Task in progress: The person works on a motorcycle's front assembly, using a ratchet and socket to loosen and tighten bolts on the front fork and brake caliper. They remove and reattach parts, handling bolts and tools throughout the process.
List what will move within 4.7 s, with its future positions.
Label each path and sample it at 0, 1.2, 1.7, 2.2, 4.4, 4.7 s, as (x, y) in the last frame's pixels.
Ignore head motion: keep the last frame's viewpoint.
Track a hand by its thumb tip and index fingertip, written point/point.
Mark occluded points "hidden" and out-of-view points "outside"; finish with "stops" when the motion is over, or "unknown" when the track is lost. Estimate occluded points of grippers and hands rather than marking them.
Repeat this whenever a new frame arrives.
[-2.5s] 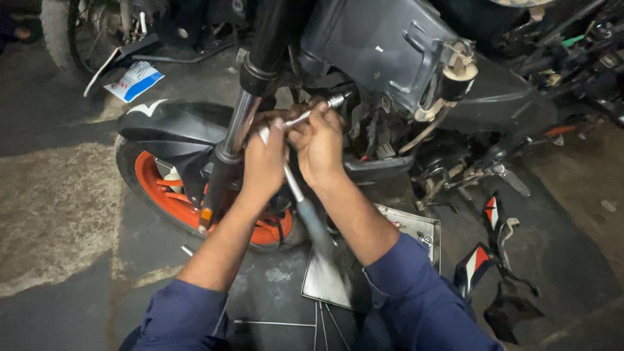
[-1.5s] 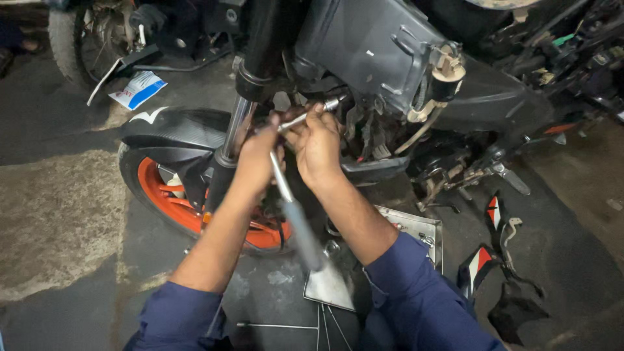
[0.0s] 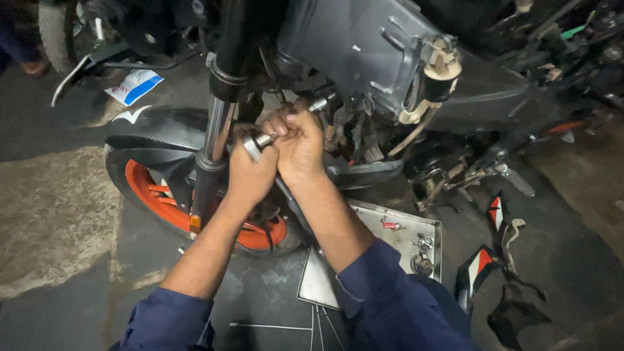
ratchet wrench with extension and socket: (265, 156) (265, 169) (264, 186) (261, 174) hidden (259, 132)
left hand: (271, 147)/(263, 133) (235, 148)/(257, 133) (260, 129)/(273, 142) (246, 125)/(263, 153) unknown
right hand: (291, 116)/(299, 120) (289, 125)/(291, 111) (293, 123)/(292, 112) (294, 114)/(294, 106) unknown

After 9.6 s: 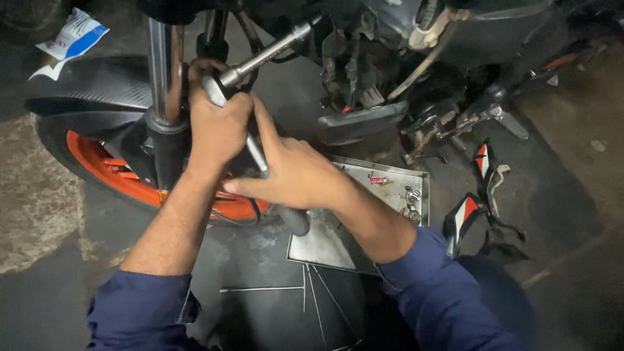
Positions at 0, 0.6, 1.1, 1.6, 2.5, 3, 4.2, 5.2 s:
ratchet wrench with extension and socket: (254, 151) (246, 151) (256, 152) (264, 151) (218, 221) (268, 284) (329, 228) (319, 245)
left hand: (242, 97)/(223, 71) (247, 90)/(250, 102) (239, 95)/(228, 78) (240, 93)/(225, 75) (224, 220)/(219, 201) (262, 292)/(270, 271) (327, 235)/(326, 222) (314, 252)/(318, 239)
right hand: (241, 188)/(269, 101) (256, 209)/(242, 158) (273, 217)/(263, 175) (282, 202)/(270, 170) (372, 235)/(366, 229) (362, 288)/(344, 279) (400, 182)/(399, 173) (394, 195)/(397, 186)

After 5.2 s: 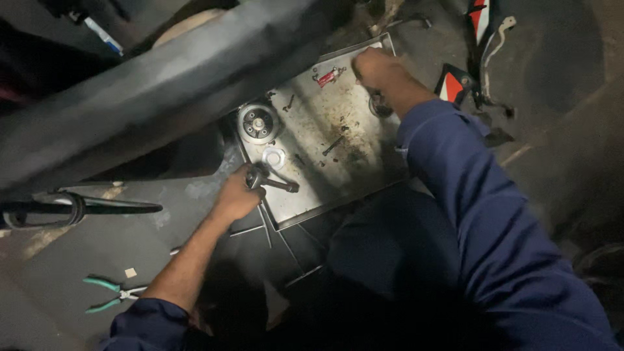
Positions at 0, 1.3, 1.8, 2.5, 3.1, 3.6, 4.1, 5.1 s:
ratchet wrench with extension and socket: (265, 179) (266, 177) (260, 183) (255, 187) (251, 191) (256, 187) (260, 177) (247, 184)
small dark bolt: (290, 101) (290, 101) (290, 101) hidden hidden (277, 120) hidden hidden
left hand: (261, 191)/(263, 172) (262, 188)/(259, 169) (255, 194)/(256, 174) (249, 198)/(247, 178) (248, 202)/(244, 180) (250, 198)/(248, 174) (256, 187)/(252, 169) (233, 193)/(245, 166)
right hand: (354, 85)/(358, 71) (300, 67)/(309, 60) (302, 56)/(315, 50) (237, 83)/(232, 73) (271, 116)/(265, 98) (264, 119)/(268, 108) (287, 120)/(264, 124) (306, 232)/(313, 227)

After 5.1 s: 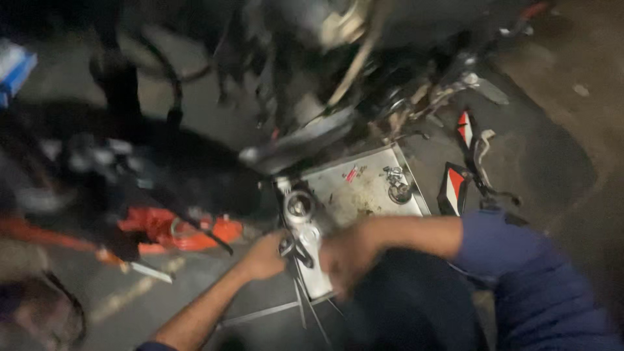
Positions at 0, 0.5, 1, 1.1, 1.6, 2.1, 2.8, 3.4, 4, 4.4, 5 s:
ratchet wrench with extension and socket: (294, 251) hidden hidden hidden hidden hidden hidden hidden outside outside outside
left hand: (284, 256)/(294, 236) (283, 261)/(292, 247) (269, 316)/(270, 305) (275, 345)/(274, 334) unknown
right hand: (343, 286)/(349, 284) (309, 337)/(310, 326) (362, 307)/(360, 309) outside outside unknown

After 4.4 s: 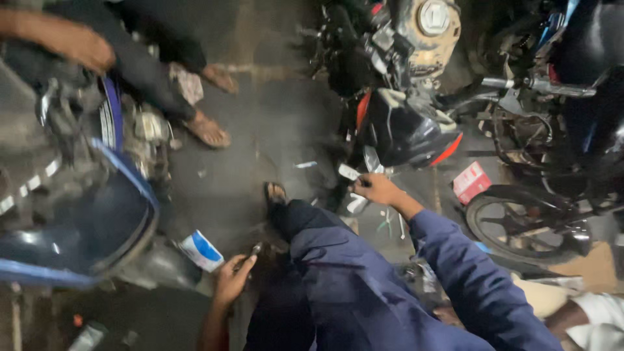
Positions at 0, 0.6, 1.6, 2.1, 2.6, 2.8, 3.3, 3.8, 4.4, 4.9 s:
ratchet wrench with extension and socket: (248, 260) (236, 107) (278, 10) (274, 60) (286, 100) (287, 115) (278, 152) (249, 155) (315, 180) (314, 179)
left hand: (252, 258)/(252, 260) (234, 104)/(234, 111) outside/(292, 4) (291, 67)/(287, 67) (277, 109)/(282, 105) (283, 129)/(285, 121) (272, 169)/(280, 159) (240, 153)/(246, 160) (316, 188)/(316, 182) (314, 183)/(317, 184)
right hand: (352, 188)/(360, 189) (339, 9)/(322, 27) (333, 58)/(320, 67) (390, 143)/(376, 155) (306, 167)/(305, 179) (301, 177)/(304, 192) (296, 207)/(295, 222) (261, 222)/(256, 230) (325, 167)/(321, 166) (329, 160)/(327, 157)

